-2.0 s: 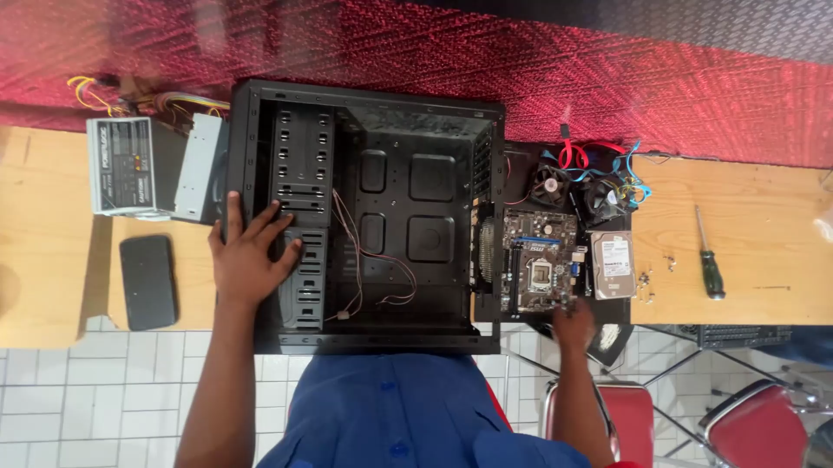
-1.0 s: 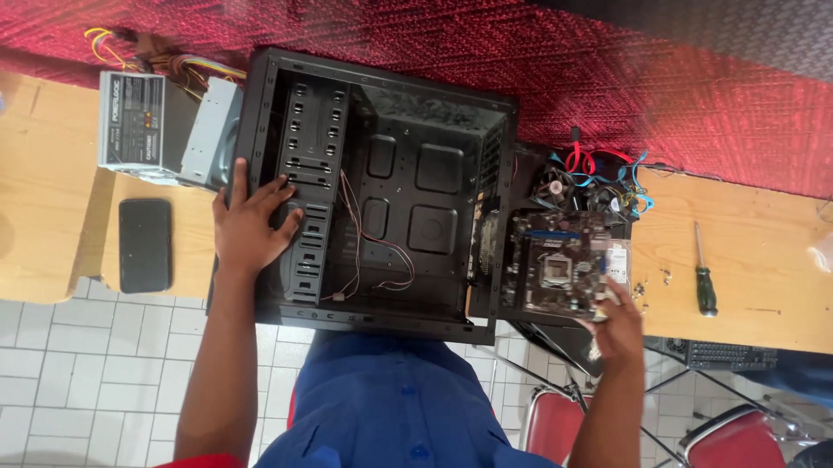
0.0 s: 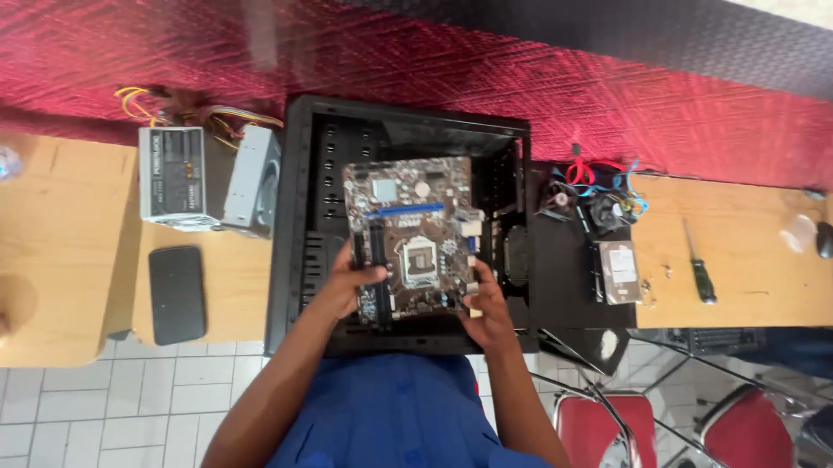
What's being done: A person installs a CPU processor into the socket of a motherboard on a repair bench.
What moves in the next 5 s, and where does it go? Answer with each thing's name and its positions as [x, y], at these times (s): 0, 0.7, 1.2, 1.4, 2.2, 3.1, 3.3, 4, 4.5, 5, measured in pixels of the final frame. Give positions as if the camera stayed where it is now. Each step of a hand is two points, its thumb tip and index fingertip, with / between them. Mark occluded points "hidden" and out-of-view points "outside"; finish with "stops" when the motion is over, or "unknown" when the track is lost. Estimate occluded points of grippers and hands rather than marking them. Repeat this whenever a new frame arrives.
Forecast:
brown MSI motherboard: [413, 238] [414, 254] [415, 256] [412, 256] [409, 258] [412, 251] [419, 249] [423, 252] [433, 252] [457, 263]
left hand: [385, 276]/[375, 240] [395, 278]/[370, 233] [403, 264]/[383, 243] [399, 264]/[378, 243] [392, 267]/[369, 246] [389, 275]/[357, 224] [384, 267]/[363, 220] [393, 275]/[371, 221] [407, 286]/[387, 230] [473, 329]/[445, 249]
right hand: [466, 304]/[471, 269] [443, 294]/[452, 261] [442, 294]/[448, 274] [441, 295]/[446, 277] [436, 295]/[441, 269] [446, 292]/[451, 267] [444, 293]/[448, 264] [460, 300]/[455, 275] [461, 301]/[457, 277] [468, 303]/[452, 280]

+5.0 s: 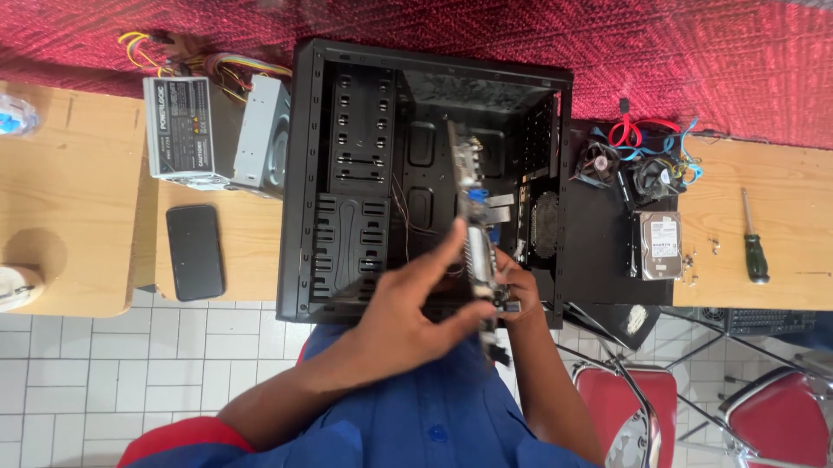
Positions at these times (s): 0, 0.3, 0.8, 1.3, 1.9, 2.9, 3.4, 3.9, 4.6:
brown MSI motherboard: [478, 234] [502, 253] [504, 255] [480, 224] [447, 211] stops
left hand: [491, 313]/[462, 220] [517, 346]/[489, 253] [518, 348]/[492, 255] [477, 309]/[457, 222] [417, 243]/[392, 195] [425, 310]/[413, 297] [418, 289]/[416, 288] [425, 239]/[426, 241] [416, 294]/[409, 294]
right hand: [489, 276]/[472, 250] [499, 282]/[469, 237] [503, 280]/[471, 234] [491, 271]/[477, 245] [469, 259]/[478, 238] [467, 259]/[479, 238] [470, 259]/[484, 243] [465, 256]/[475, 234] [473, 257]/[485, 237]

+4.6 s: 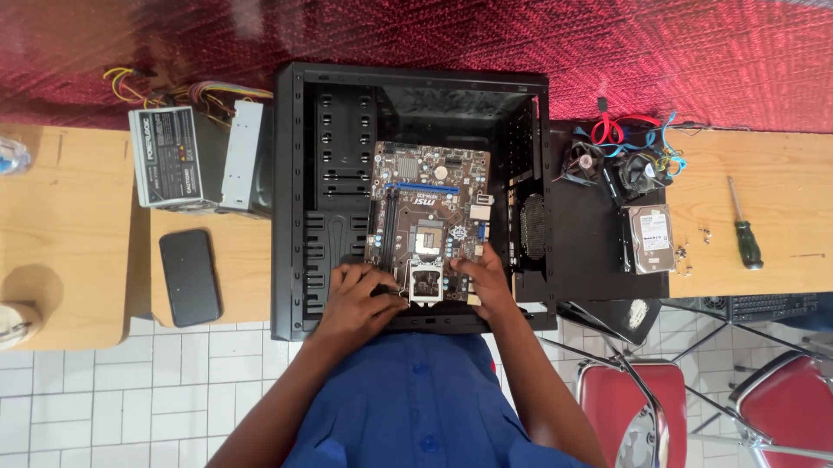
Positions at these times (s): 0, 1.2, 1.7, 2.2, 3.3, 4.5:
brown MSI motherboard: [428, 221] [449, 214] [423, 228] [424, 221] [414, 221] [422, 218]
left hand: [405, 304]/[398, 305] [393, 266]/[389, 227] [397, 259]/[384, 218] [406, 257]/[386, 219] [395, 256]/[375, 221] [402, 255]/[384, 223]
right hand: [462, 264]/[472, 242] [468, 266]/[475, 236] [454, 270]/[456, 243] [452, 261]/[454, 234] [550, 191]/[547, 181] [505, 264]/[512, 238]

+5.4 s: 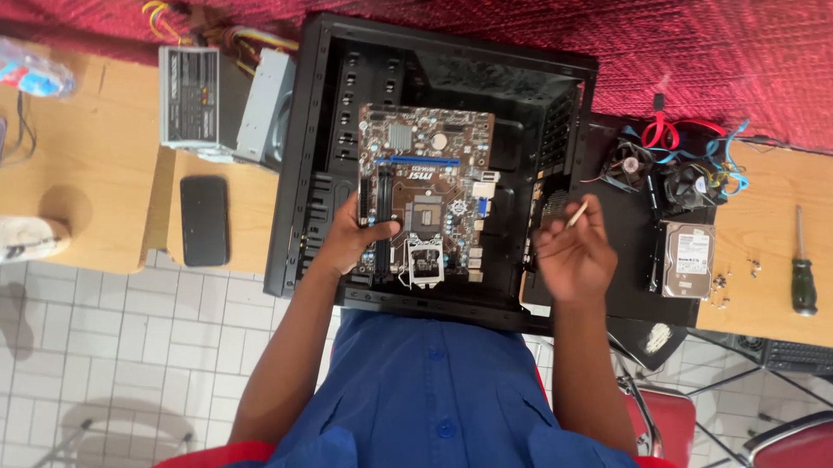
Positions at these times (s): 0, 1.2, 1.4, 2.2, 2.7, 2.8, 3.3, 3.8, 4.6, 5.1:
small square CPU chip: [577, 214] [526, 215] stops
right hand: [583, 220]/[587, 197] [533, 221]/[534, 200] stops

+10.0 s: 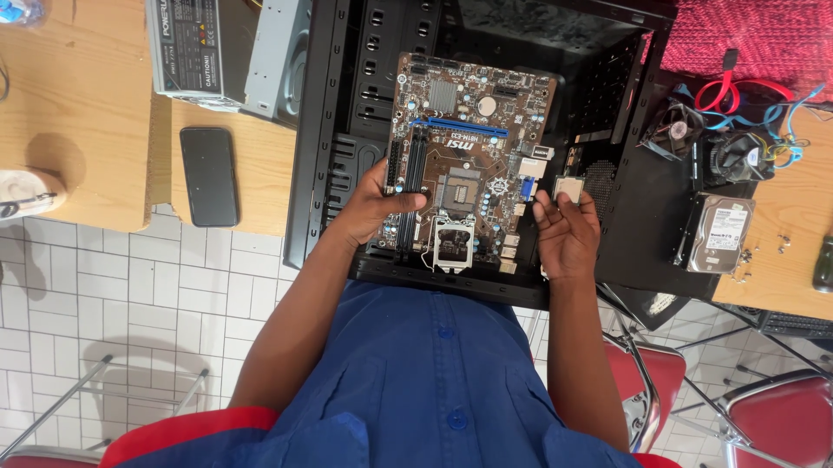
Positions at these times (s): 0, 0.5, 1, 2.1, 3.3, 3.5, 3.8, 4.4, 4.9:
small square CPU chip: [569, 190] [569, 189] [567, 190] [556, 193] [510, 205] [509, 203] [510, 204] [487, 197] [459, 199]
right hand: [564, 198]/[574, 194] [563, 197]/[573, 193] [562, 200]/[577, 186] [560, 197]/[576, 191] [508, 217]/[523, 190] [514, 212]/[525, 197] [517, 212]/[527, 199] [490, 206]/[511, 186] [465, 212]/[475, 183]

